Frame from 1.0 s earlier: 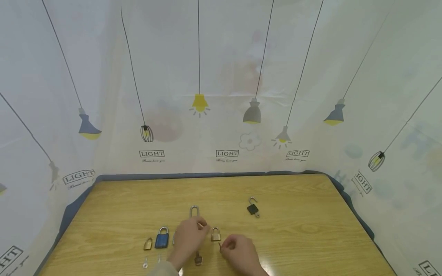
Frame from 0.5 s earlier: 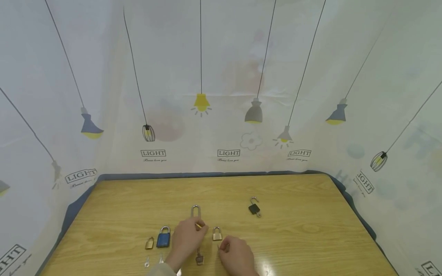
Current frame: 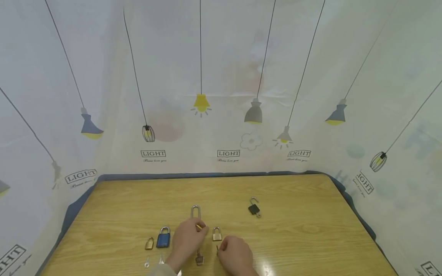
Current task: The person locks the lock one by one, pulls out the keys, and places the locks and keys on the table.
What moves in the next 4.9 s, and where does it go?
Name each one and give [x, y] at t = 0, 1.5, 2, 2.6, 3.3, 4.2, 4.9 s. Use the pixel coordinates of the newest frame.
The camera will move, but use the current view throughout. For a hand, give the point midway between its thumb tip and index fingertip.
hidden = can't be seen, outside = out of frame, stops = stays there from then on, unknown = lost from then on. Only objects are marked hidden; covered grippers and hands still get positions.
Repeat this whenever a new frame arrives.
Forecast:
black padlock: [254, 208] [254, 208] [253, 208] [254, 207] [254, 208] [240, 219] [235, 222]
left hand: [209, 224] [219, 226] [223, 228] [223, 229] [222, 229] [224, 212] [234, 205]
right hand: [221, 246] [258, 209] [255, 208] [252, 207] [252, 208] [238, 217] [233, 221]

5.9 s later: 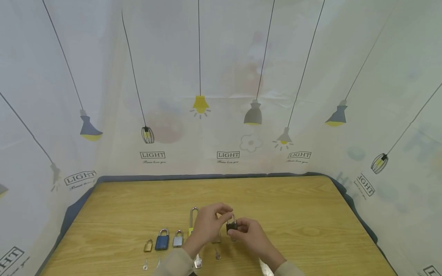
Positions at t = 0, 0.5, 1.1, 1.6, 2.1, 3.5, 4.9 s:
silver key for the black padlock: hidden hidden hidden hidden [233, 235] hidden [238, 247]
left hand: [233, 209] [232, 210] [234, 212] [233, 213] [230, 214] [237, 226] [239, 245]
right hand: [229, 224] [230, 223] [231, 221] [230, 222] [230, 221] [234, 215] [236, 217]

